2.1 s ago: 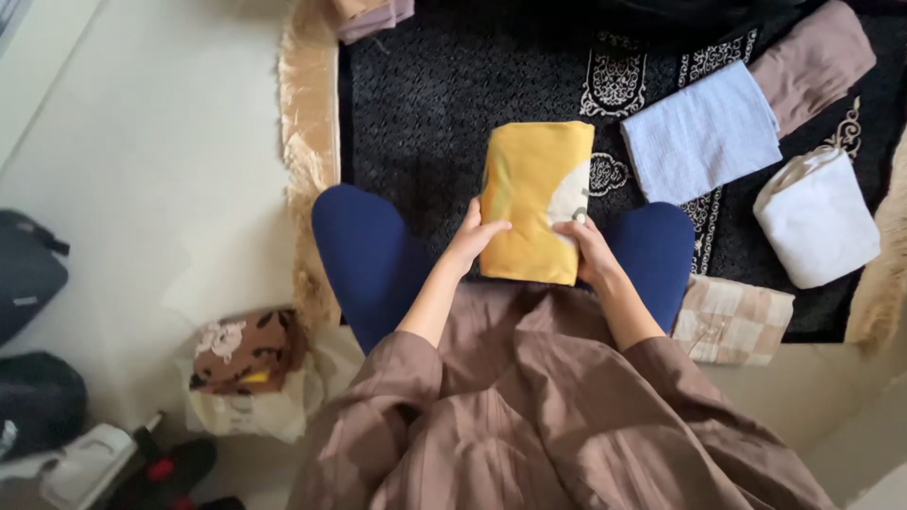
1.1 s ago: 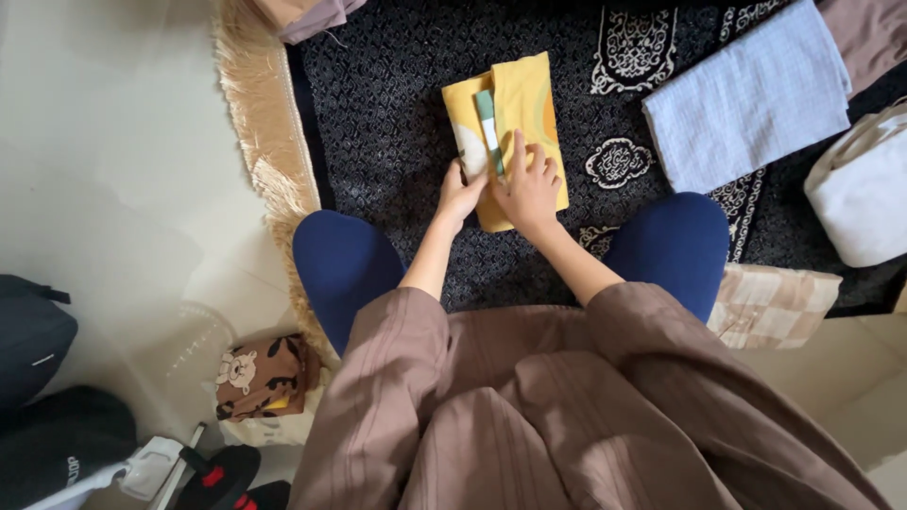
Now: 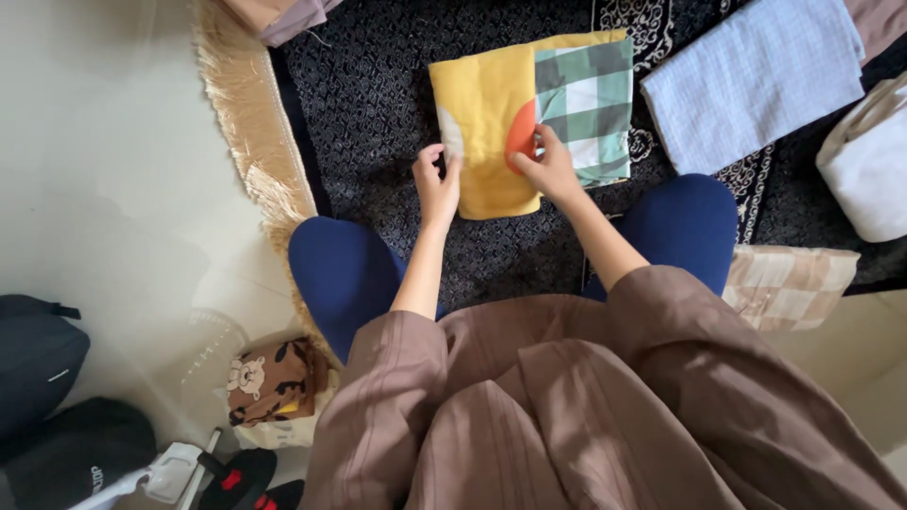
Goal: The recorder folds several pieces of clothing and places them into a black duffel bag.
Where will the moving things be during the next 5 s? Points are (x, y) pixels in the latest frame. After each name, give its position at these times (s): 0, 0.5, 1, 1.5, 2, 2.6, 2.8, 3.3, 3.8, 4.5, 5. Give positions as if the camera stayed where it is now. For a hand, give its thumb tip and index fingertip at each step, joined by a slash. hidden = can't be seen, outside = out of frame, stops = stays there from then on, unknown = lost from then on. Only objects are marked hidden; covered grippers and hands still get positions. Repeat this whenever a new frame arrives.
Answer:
yellow shirt bundled with green checked garment: (524, 125) (502, 131) (487, 139) (499, 135) (503, 128) (510, 126) (509, 124) (508, 125) (509, 126) (518, 118) (513, 117)
left hand: (456, 154)/(441, 145) (425, 176)/(402, 149) (393, 181)/(368, 161) (406, 175)/(381, 137) (401, 163)/(374, 152) (407, 161)/(384, 146) (407, 160)/(382, 148) (382, 163)/(378, 151) (390, 160)/(378, 150) (476, 145)/(448, 104) (471, 142)/(444, 101)
right hand: (513, 155)/(530, 124) (462, 198)/(458, 174) (583, 135)/(619, 93) (613, 131)/(615, 115) (619, 131)/(638, 94) (434, 166)/(453, 145) (429, 164)/(447, 140) (410, 186)/(419, 147) (421, 174)/(433, 141) (496, 152)/(503, 117) (499, 153)/(522, 110)

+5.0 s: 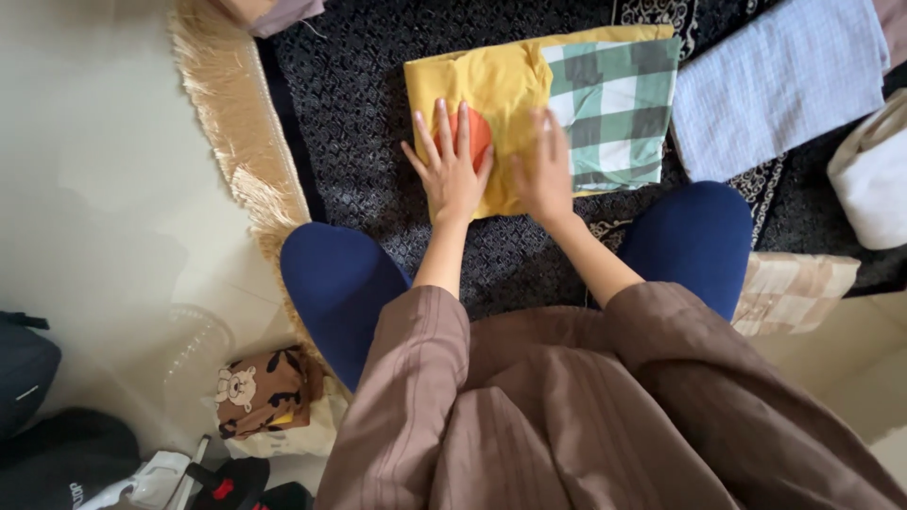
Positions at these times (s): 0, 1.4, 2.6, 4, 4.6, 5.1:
yellow shirt bundled with green checked garment: (536, 120) (506, 126) (579, 114) (562, 122) (567, 113) (566, 114)
left hand: (490, 146)/(463, 102) (476, 178)/(453, 147) (598, 170)/(582, 118) (556, 144)/(534, 91) stops
right hand: (518, 157)/(547, 113) (473, 150)/(484, 103) (621, 88)/(579, 93) (595, 137)/(604, 82) (603, 132)/(613, 79) (605, 133)/(612, 83)

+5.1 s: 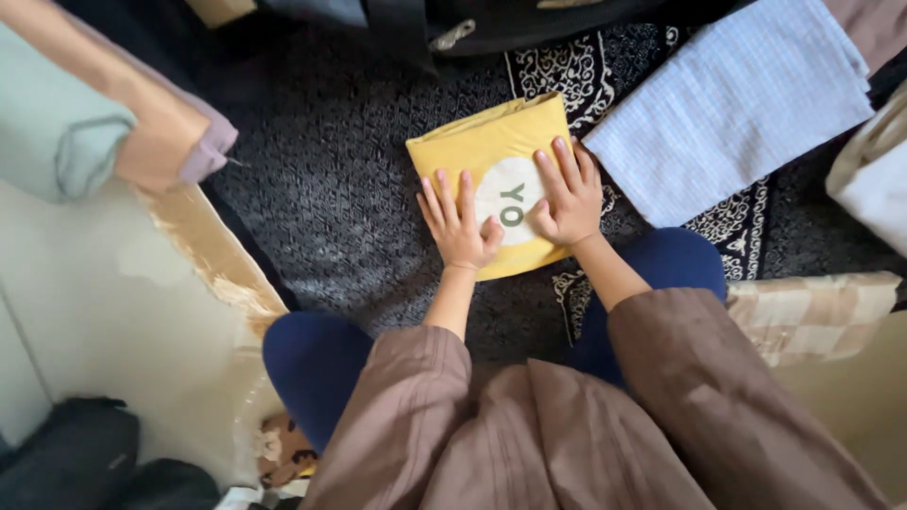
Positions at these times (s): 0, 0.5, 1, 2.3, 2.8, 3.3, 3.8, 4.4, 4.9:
yellow shirt bundled with green checked garment: (499, 188) (507, 206) (502, 199) (516, 203) (447, 183) (445, 201) (451, 195) (435, 182) (444, 183)
left hand: (496, 215)/(465, 173) (482, 215)/(421, 188) (504, 235)/(480, 196) (480, 279)/(477, 232) (445, 260)/(459, 231) (455, 227)/(450, 183) (413, 181)/(393, 142) (456, 173)/(439, 132) (435, 114)/(404, 80)
right hand: (544, 198)/(538, 153) (547, 213)/(574, 165) (482, 186)/(484, 140) (566, 198)/(562, 157) (545, 185)/(538, 170) (454, 206)/(449, 165) (459, 186)/(468, 140) (457, 173)/(465, 129) (459, 174)/(487, 120)

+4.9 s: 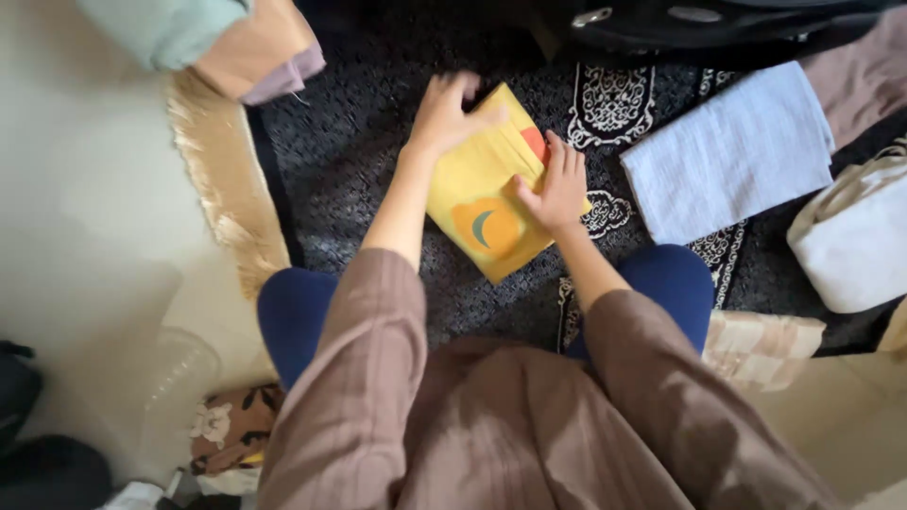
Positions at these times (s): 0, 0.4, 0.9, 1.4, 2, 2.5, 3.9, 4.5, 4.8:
yellow shirt bundled with green checked garment: (495, 184) (499, 222) (512, 209) (499, 202) (502, 195) (508, 292) (493, 332) (534, 354) (545, 344)
left hand: (502, 118)/(474, 83) (466, 202)/(469, 170) (456, 239)/(469, 233) (466, 229)/(423, 218) (468, 222)/(450, 213) (464, 299)/(452, 266) (453, 333)/(445, 305) (464, 340)/(448, 304) (477, 340)/(461, 303)
right hand: (515, 176)/(553, 132) (529, 237)/(539, 194) (557, 248)/(534, 220) (535, 214)/(584, 171) (527, 203)/(568, 170) (534, 289)/(559, 249) (531, 353)/(562, 312) (581, 376)/(602, 333) (592, 347)/(610, 310)

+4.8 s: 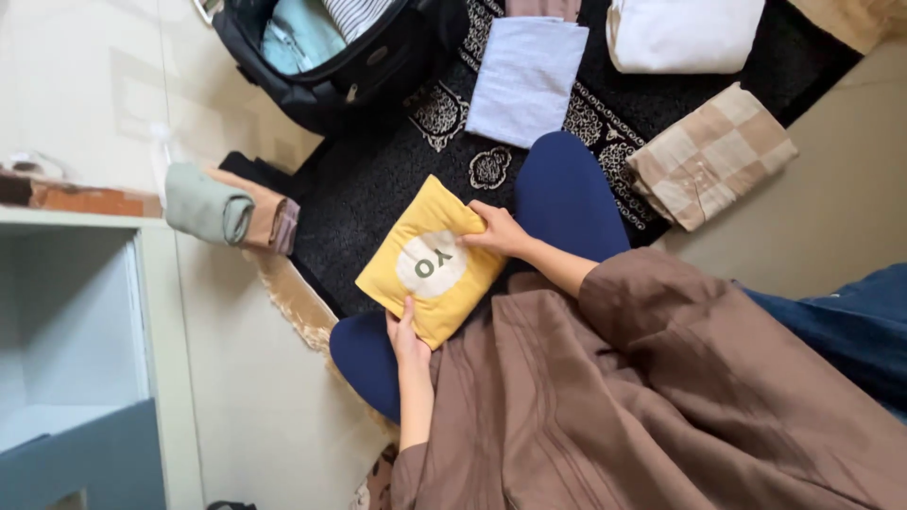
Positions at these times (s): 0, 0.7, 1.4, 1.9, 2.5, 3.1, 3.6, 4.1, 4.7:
yellow shirt bundled with green checked garment: (431, 262) (537, 151) outside (764, 5) outside stops
beige and white checked garment: (711, 156) (711, 156) (711, 156) (711, 156) (750, 128) (743, 147) (754, 134) (585, 116) (459, 247)
left hand: (409, 297)/(396, 286) (469, 180)/(461, 167) (697, 30)/(685, 23) (670, 53)/(653, 51) (699, 131)/(682, 114) (702, 149)/(687, 135) (706, 122)/(689, 121) (548, 127)/(547, 109) (432, 275)/(429, 255)
right hand: (457, 241)/(462, 214) (577, 150)/(594, 133) (810, 22)/(826, 18) (791, 47)/(819, 37) (771, 136)/(818, 127) (775, 140)/(780, 152) (796, 132)/(800, 131) (623, 92)/(617, 75) (468, 213)/(460, 217)

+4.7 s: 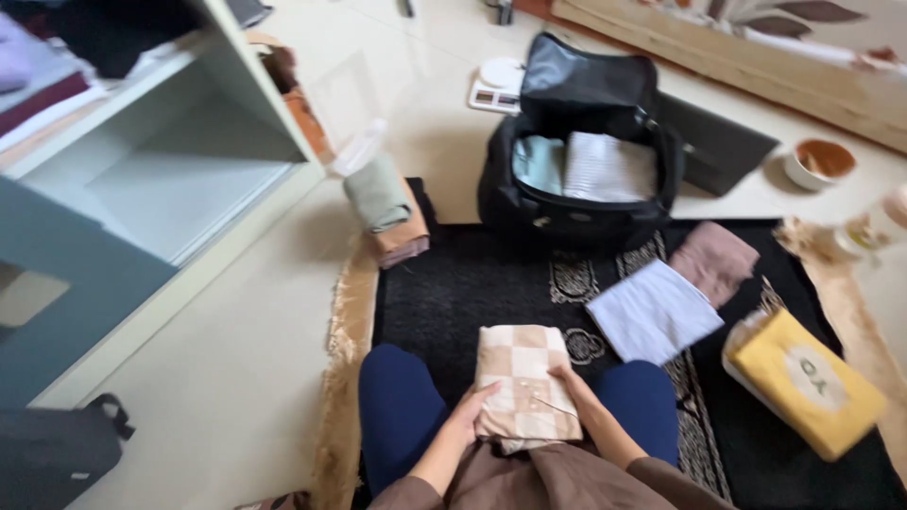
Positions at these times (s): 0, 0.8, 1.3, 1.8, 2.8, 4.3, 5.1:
beige and white checked garment: (526, 384) (540, 391) (531, 384) (496, 373) (491, 368) (461, 343) (460, 352)
left hand: (502, 380)/(501, 371) (517, 387)/(516, 380) (511, 394)/(512, 379) (481, 389)/(471, 373) (525, 412)/(520, 410) (429, 363)/(406, 351) (506, 384)/(500, 377)
right hand: (549, 368)/(536, 370) (566, 375)/(558, 375) (561, 374)/(557, 371) (526, 368)/(527, 370) (550, 393)/(560, 389) (518, 373)/(527, 366) (525, 375)/(535, 367)

